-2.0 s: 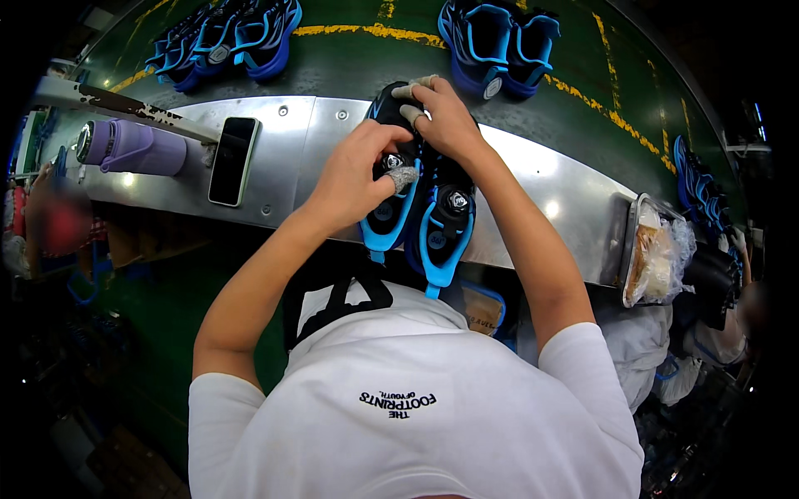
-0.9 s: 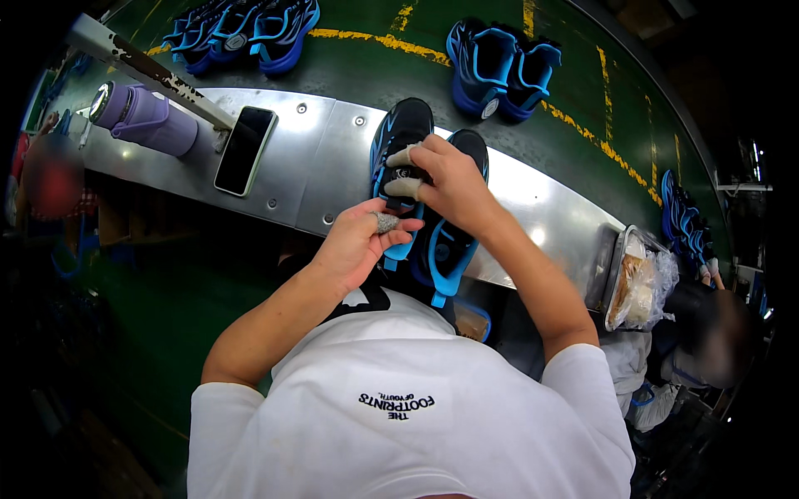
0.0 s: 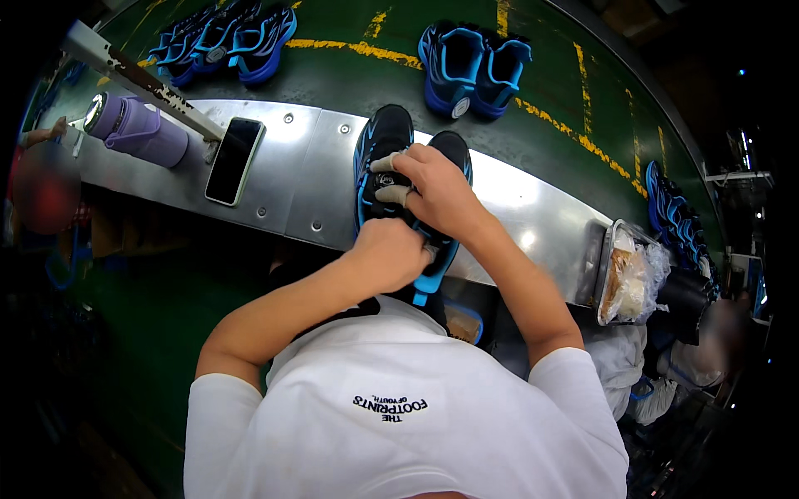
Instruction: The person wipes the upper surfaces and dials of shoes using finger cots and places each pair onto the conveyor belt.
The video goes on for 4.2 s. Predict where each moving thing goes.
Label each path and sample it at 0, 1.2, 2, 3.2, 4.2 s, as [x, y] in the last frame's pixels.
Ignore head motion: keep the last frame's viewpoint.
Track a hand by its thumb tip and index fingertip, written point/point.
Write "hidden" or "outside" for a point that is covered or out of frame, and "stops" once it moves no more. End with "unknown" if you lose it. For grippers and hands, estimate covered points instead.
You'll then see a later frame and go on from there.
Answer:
black and blue dial sneaker: [385, 181] [293, 38] stops
black and blue dial sneaker: [439, 212] [342, 52] stops
black and blue dial sneaker: [451, 69] [431, 66] [402, 206] [411, 209] [415, 215]
black and blue dial sneaker: [501, 75] [460, 170] [461, 212] [473, 223] [478, 230]
left hand: [426, 253]/[407, 256] [443, 113]/[448, 96] [392, 209]/[411, 176] [406, 255]/[429, 218] [410, 231]/[428, 227]
right hand: [386, 199]/[378, 168] [441, 238]/[435, 217] [485, 218]/[479, 185] [456, 260]/[457, 229] [483, 242]/[475, 220]

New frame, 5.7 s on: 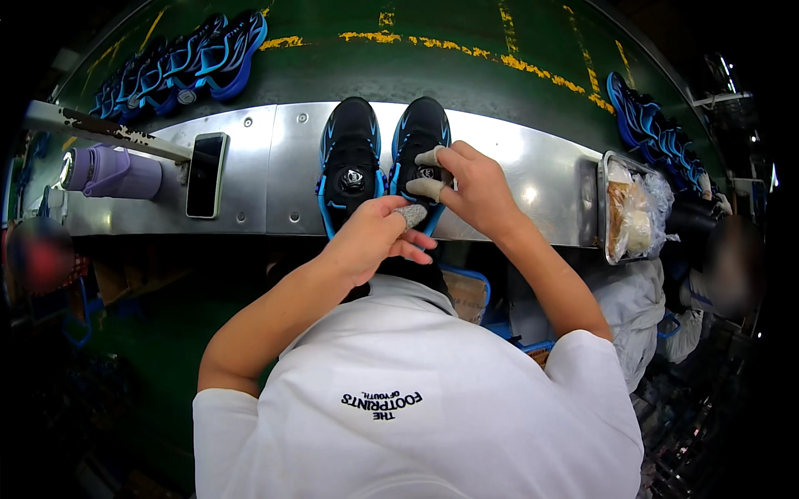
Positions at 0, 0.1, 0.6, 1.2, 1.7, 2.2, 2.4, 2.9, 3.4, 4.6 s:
black and blue dial sneaker: [351, 175] [351, 175] [351, 175] [351, 175] [351, 175] [351, 175] [351, 175] [351, 175] [363, 184] [374, 184]
black and blue dial sneaker: [419, 170] [422, 172] [424, 174] [423, 174] [425, 174] [427, 177] [424, 176] [452, 186] stops
left hand: [418, 213]/[427, 210] [422, 210]/[432, 203] [428, 208]/[438, 207] [428, 209]/[437, 209] [422, 208]/[435, 206] [426, 209]/[437, 209] [423, 210]/[435, 211] [383, 191]/[383, 163] [362, 194]/[375, 154] [391, 198]/[389, 161]
right hand: [427, 191]/[422, 165] [432, 197]/[420, 169] [434, 198]/[419, 168] [433, 202]/[414, 175] [429, 199]/[418, 174] [431, 198]/[426, 165] [436, 199]/[418, 171] [439, 148]/[433, 127] [359, 129]/[355, 98] [372, 127]/[362, 98]

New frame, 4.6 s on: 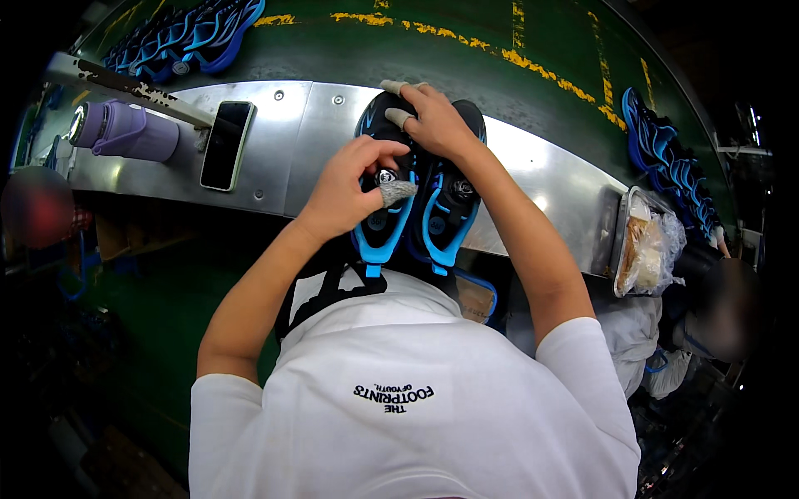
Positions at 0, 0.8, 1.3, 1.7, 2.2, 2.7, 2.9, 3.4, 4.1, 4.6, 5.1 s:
black and blue dial sneaker: [385, 176] [387, 179] [391, 178] [394, 179] [392, 179] [396, 168] [397, 112] [279, 18] stops
black and blue dial sneaker: [454, 185] [454, 185] [454, 185] [454, 185] [454, 185] [470, 188] [473, 134] [370, 15] stops
black and blue dial sneaker: [638, 125] [638, 125] [638, 125] [638, 125] [638, 125] [638, 125] [638, 125] [636, 125] [630, 124] [462, 150] [446, 182]
black and blue dial sneaker: hidden hidden hidden hidden [669, 157] [669, 157] [669, 157] [659, 141] [656, 132] [532, 151] [512, 217]
left hand: [399, 193]/[402, 155] [389, 201]/[410, 174] [374, 222]/[393, 211] [386, 230]/[402, 214] [390, 243]/[407, 225] [431, 261]/[432, 236] [451, 170]/[434, 154] [412, 131]/[438, 112] [475, 216]/[494, 192] [486, 172]/[457, 116] [434, 162]/[470, 132]
right hand: [392, 116]/[387, 84] [397, 111]/[391, 85] [408, 200]/[375, 176] [409, 193]/[390, 169] [442, 158]/[433, 137] [473, 203]/[467, 170] [544, 166]/[540, 145] [637, 153]/[646, 144] [635, 147]/[648, 145] [501, 223]/[502, 191] [510, 206]/[502, 167]

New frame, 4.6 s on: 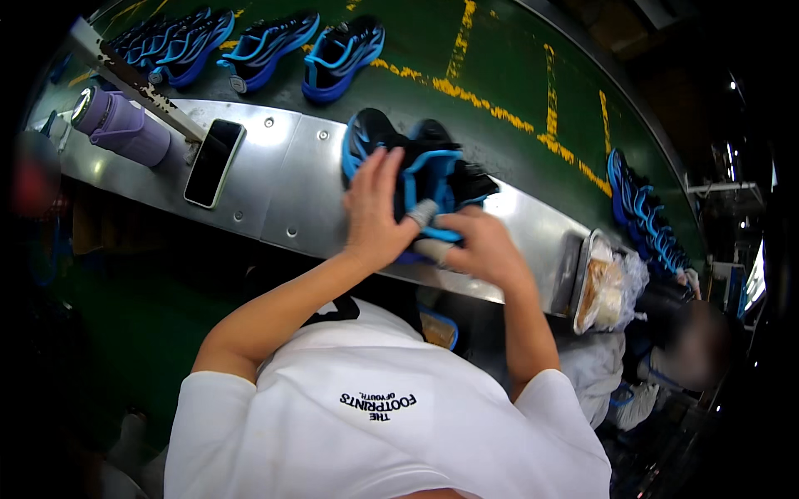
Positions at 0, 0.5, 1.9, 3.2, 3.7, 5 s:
black and blue dial sneaker: [387, 181] [368, 204] [383, 194] [392, 198] [399, 203] [418, 206]
black and blue dial sneaker: [447, 181] [421, 239] [438, 244] [453, 249] [463, 254] [493, 262]
left hand: [422, 205]/[397, 152] [372, 193]/[405, 167] [392, 209]/[404, 198] [401, 220]/[418, 212] [398, 248]/[421, 210] [428, 222]/[436, 216]
right hand: [432, 253]/[436, 224] [442, 238]/[433, 200] [428, 255]/[430, 211] [434, 257]/[436, 232] [451, 277]/[443, 235] [467, 263]/[464, 227]

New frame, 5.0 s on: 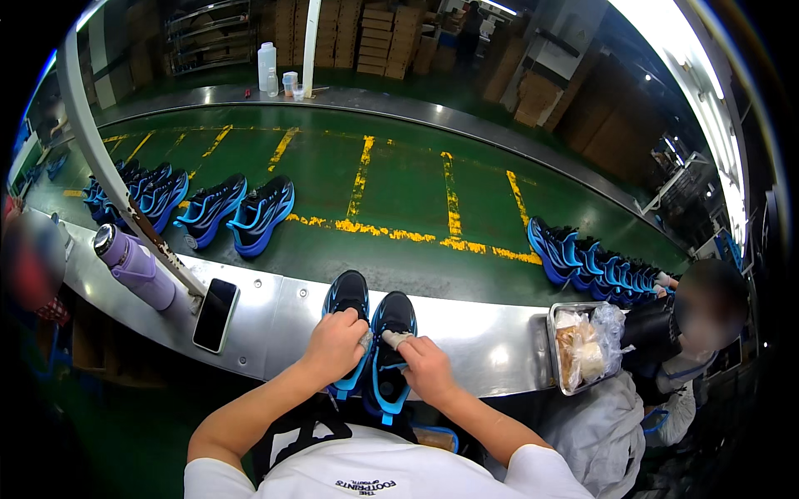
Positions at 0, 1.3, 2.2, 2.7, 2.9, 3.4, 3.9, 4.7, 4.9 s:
black and blue dial sneaker: [346, 329] [354, 337] [364, 337] stops
black and blue dial sneaker: [392, 352] [406, 362] [412, 361] stops
left hand: [360, 341]/[364, 335] [367, 345]/[371, 333] [373, 341]/[384, 319] [381, 346]/[393, 328] [373, 342]/[385, 318] [411, 405]/[418, 404] [412, 391]/[424, 384] stops
right hand: [404, 367]/[388, 337] [414, 382]/[408, 364] [414, 376]/[408, 358] [422, 380]/[411, 361] [420, 370]/[422, 350] [420, 379]/[412, 359] [421, 372]/[415, 350] [424, 374]/[412, 353] [419, 380]/[408, 360]

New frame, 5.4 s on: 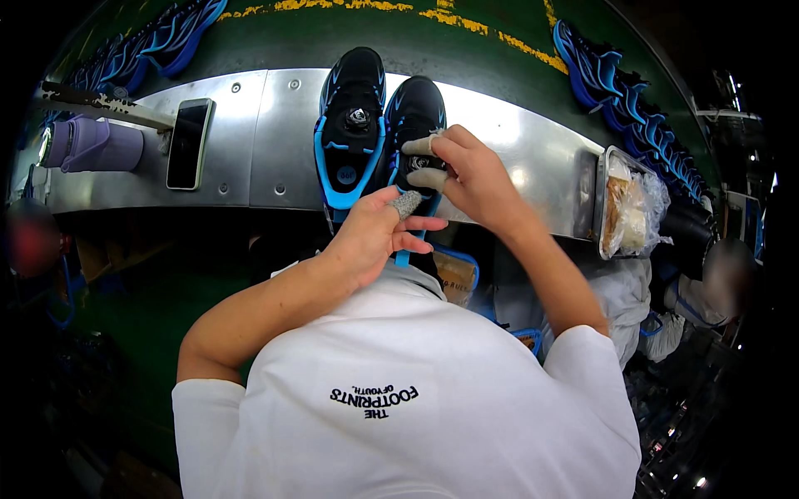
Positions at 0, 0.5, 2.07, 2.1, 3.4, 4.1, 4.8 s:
black and blue dial sneaker: [351, 127] [350, 137] [352, 132] [352, 132] [348, 79] [347, 103] [357, 102]
black and blue dial sneaker: [415, 158] [410, 173] [410, 173] [410, 173] [412, 104] [416, 134] [428, 131]
left hand: [412, 200]/[427, 195] [364, 128]/[380, 105] [316, 184]/[336, 165] [321, 191]/[343, 173] [371, 175]/[379, 154] [377, 208]/[394, 183] [382, 206]/[395, 181]
right hand: [420, 181]/[413, 151] [377, 79]/[378, 52] [360, 149]/[333, 120] [356, 150]/[332, 121] [500, 127]/[491, 120] [348, 113]/[340, 87] [430, 150]/[426, 112]

